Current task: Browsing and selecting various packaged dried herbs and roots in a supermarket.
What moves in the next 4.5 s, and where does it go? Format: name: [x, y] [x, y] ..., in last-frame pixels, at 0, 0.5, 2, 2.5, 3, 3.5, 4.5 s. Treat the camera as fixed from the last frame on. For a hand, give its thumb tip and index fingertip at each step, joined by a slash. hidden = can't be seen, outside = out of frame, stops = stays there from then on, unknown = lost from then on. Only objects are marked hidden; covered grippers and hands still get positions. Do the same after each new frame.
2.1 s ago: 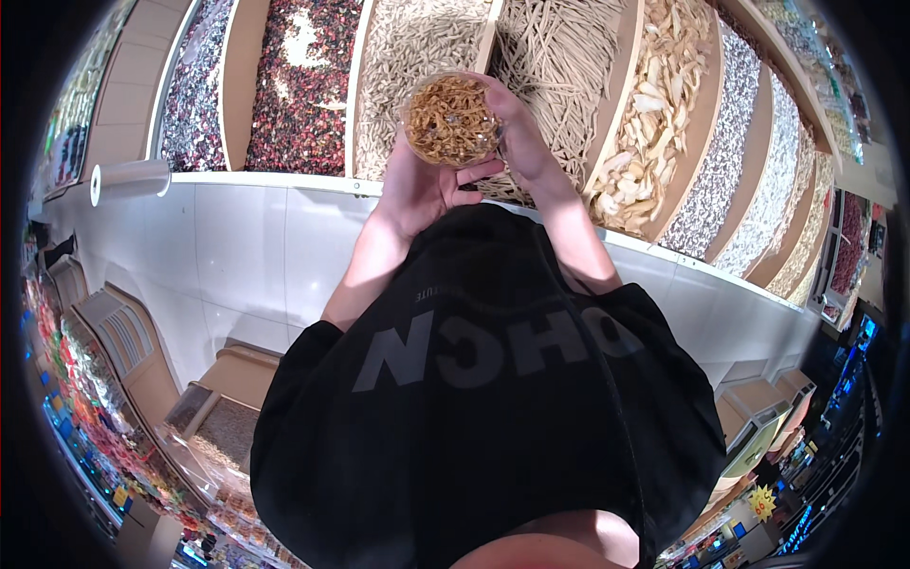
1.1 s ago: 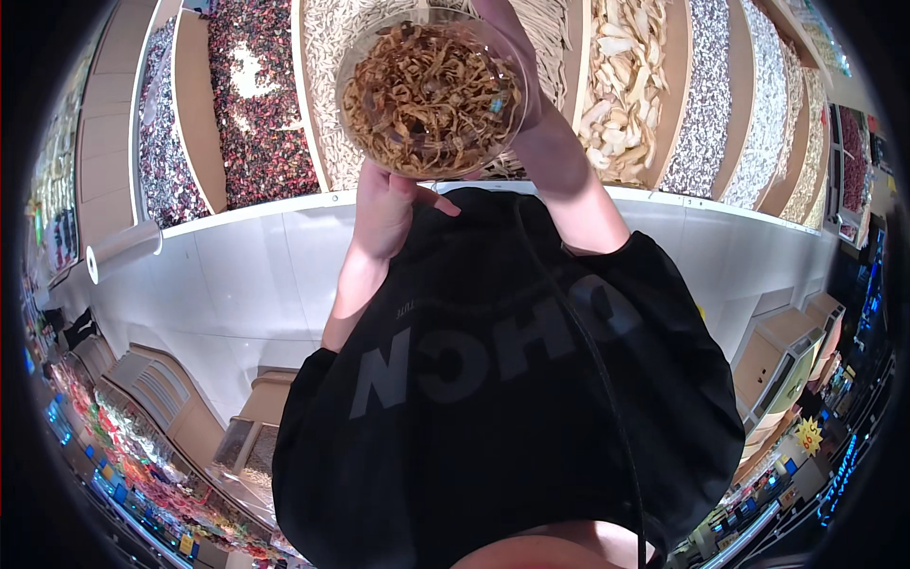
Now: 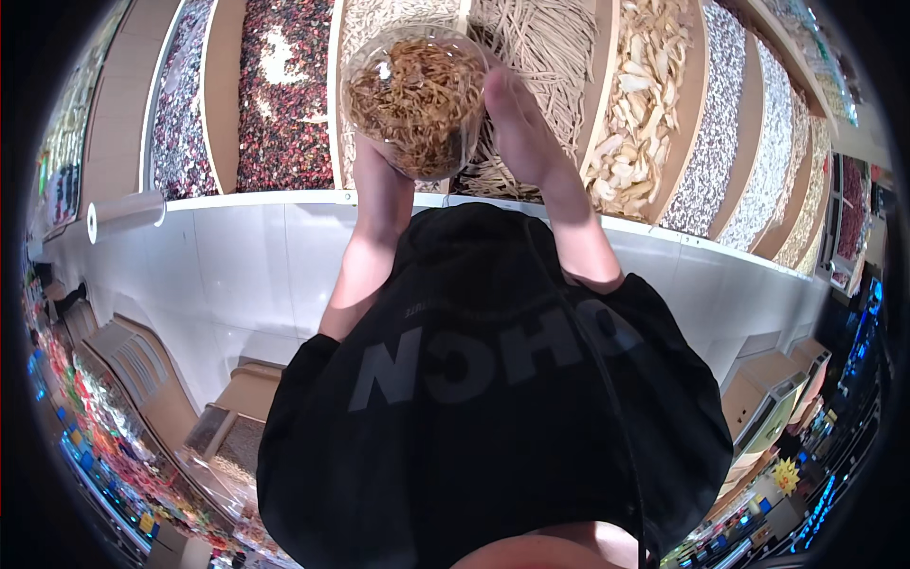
clear jar of orange-brown dried herb strands: [417, 100] [431, 104] [433, 116] [449, 93] [481, 92] stops
left hand: [376, 110]/[404, 90] [384, 91]/[405, 81] [378, 102]/[381, 55] [406, 85]/[404, 95] [493, 166]/[413, 97] [500, 167]/[415, 98] [485, 152]/[419, 86]
right hand: [484, 70]/[439, 43] [410, 202]/[426, 40] [462, 60]/[437, 53] [560, 51]/[500, 4] [562, 30]/[487, 18] [560, 32]/[486, 20] [576, 26]/[507, 12]

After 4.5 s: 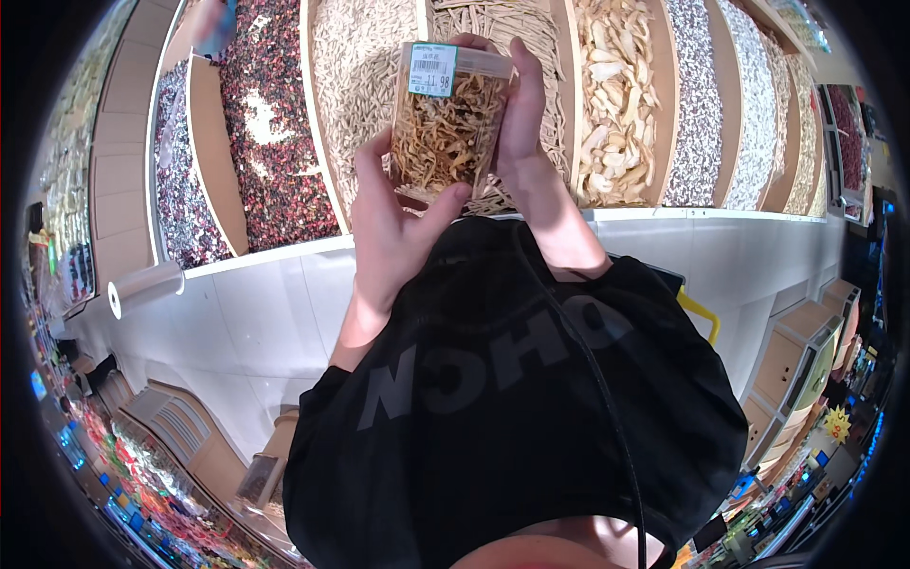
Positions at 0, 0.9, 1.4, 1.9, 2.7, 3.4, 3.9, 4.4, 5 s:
clear jar of orange-brown dried herb strands: [448, 122] [434, 117] [485, 174] [572, 187] [635, 228] hidden hidden hidden hidden
left hand: [464, 183]/[390, 133] [436, 196]/[386, 127] [471, 215]/[456, 151] [573, 231]/[575, 158] [645, 260]/[667, 197] unknown
right hand: [520, 39]/[454, 41] [426, 152]/[439, 46] [487, 182]/[492, 111] [596, 176]/[586, 146] [651, 227]/[624, 209] [664, 218]/[642, 204] [662, 205]/[643, 197] [655, 206]/[639, 201] [650, 195]/[636, 192]

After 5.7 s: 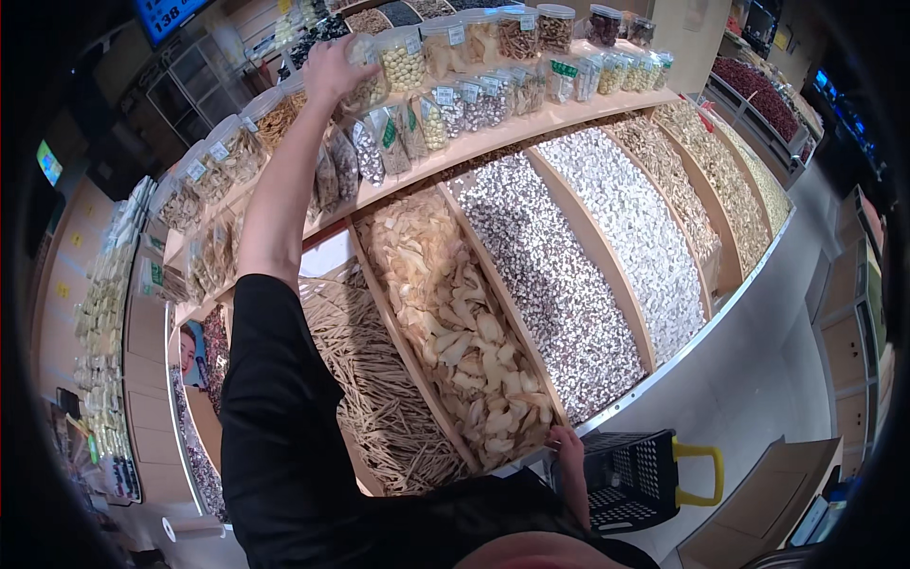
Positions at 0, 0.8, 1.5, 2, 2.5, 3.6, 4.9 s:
clear jar of pale lotus seeds: [364, 71] [419, 458] [394, 499] [378, 502] [384, 503] stops
left hand: [375, 68]/[352, 33] [397, 446]/[387, 405] [345, 471]/[385, 468] [332, 479]/[369, 478] stops
right hand: [558, 430]/[553, 429] [414, 480]/[427, 399] [370, 515]/[386, 461] [359, 511]/[373, 468] [372, 489]/[377, 468] stops

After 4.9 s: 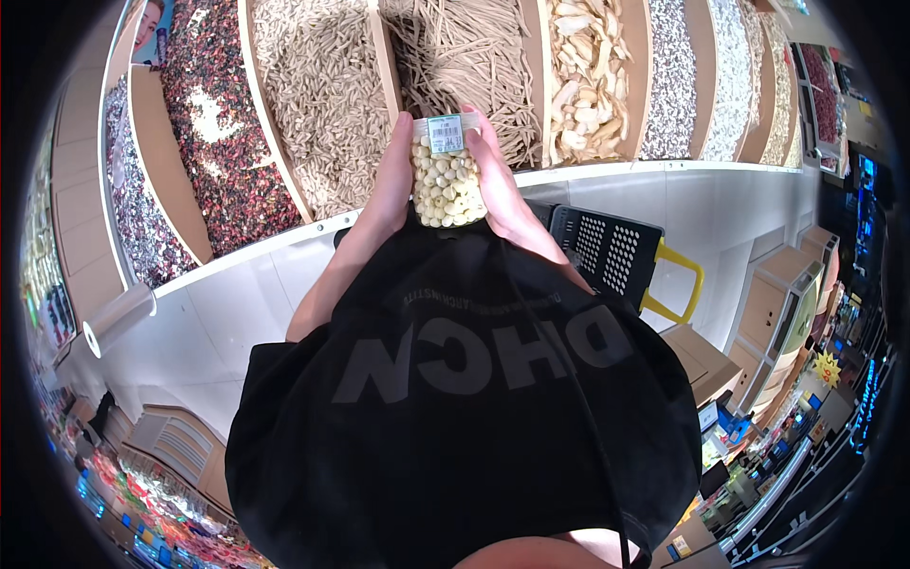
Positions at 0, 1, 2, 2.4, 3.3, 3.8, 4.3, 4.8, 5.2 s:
clear jar of pale lotus seeds: [449, 171] [446, 161] [459, 145] [454, 119] [518, 114] outside hidden hidden hidden
left hand: [400, 115]/[448, 124] [394, 107]/[445, 115] [474, 176]/[431, 81] [455, 165]/[434, 80] [537, 157]/[534, 86] outside unknown
right hand: [471, 131]/[462, 109] [445, 153]/[476, 96] [475, 165]/[468, 90] [448, 178]/[508, 87] [553, 131]/[525, 121] [590, 142]/[575, 128] [653, 130]/[642, 127] [648, 119]/[638, 117] [657, 106]/[652, 105]

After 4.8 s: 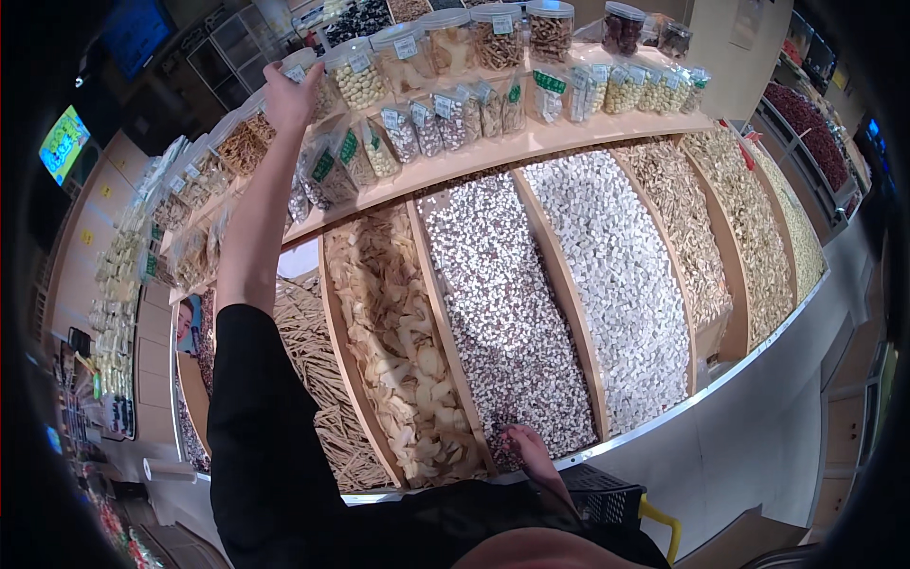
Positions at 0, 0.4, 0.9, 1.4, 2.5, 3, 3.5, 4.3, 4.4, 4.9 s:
clear jar of brown root sticks: [498, 37] [498, 37] [498, 37] [498, 37] [493, 40] [511, 13] [545, 405] [479, 504] [480, 507] [477, 500]
left hand: [324, 64]/[277, 67] [320, 66]/[278, 70] [313, 65]/[284, 72] [310, 60]/[287, 54] [505, 42]/[480, 2] [522, 7]/outside [562, 415]/[559, 342] [491, 515]/[462, 468] [491, 518]/[464, 474] [489, 511]/[456, 466]
right hand: [511, 430]/[504, 428] [525, 411]/[520, 410] [524, 409]/[519, 407] [541, 417]/[535, 419] [529, 444]/[533, 456] [528, 442]/[532, 451] [571, 395]/[592, 349] [475, 499]/[488, 466] [478, 503]/[489, 471] [481, 487]/[485, 454]

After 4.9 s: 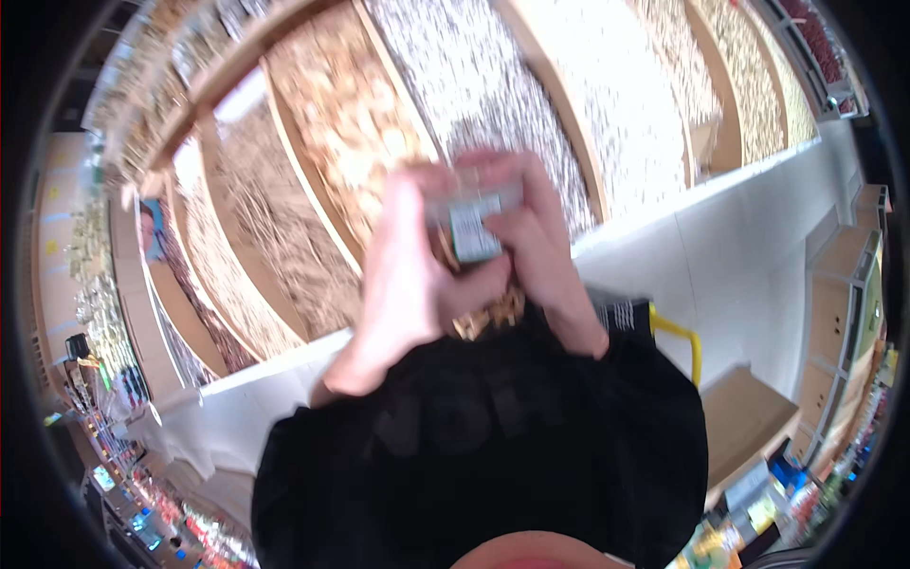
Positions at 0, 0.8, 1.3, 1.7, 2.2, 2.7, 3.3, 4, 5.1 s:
clear jar of brown root sticks: [479, 256] [469, 225] [472, 224] [500, 188] [539, 179] [550, 183] [527, 211] [513, 258] [522, 242]
clear jar of brown root sticks: outside outside outside outside outside outside [438, 214] [426, 270] [441, 245]
left hand: [497, 259]/[444, 181] [478, 225]/[448, 162] [480, 219]/[451, 159] [491, 53]/[473, 6] unknown
right hand: [482, 217]/[480, 170] [471, 194]/[475, 168] [468, 189]/[475, 162] [529, 147]/[520, 129] [569, 141]/[554, 134] [585, 143]/[570, 139] [547, 140]/[509, 119] [503, 234]/[517, 180] [510, 235]/[533, 173]

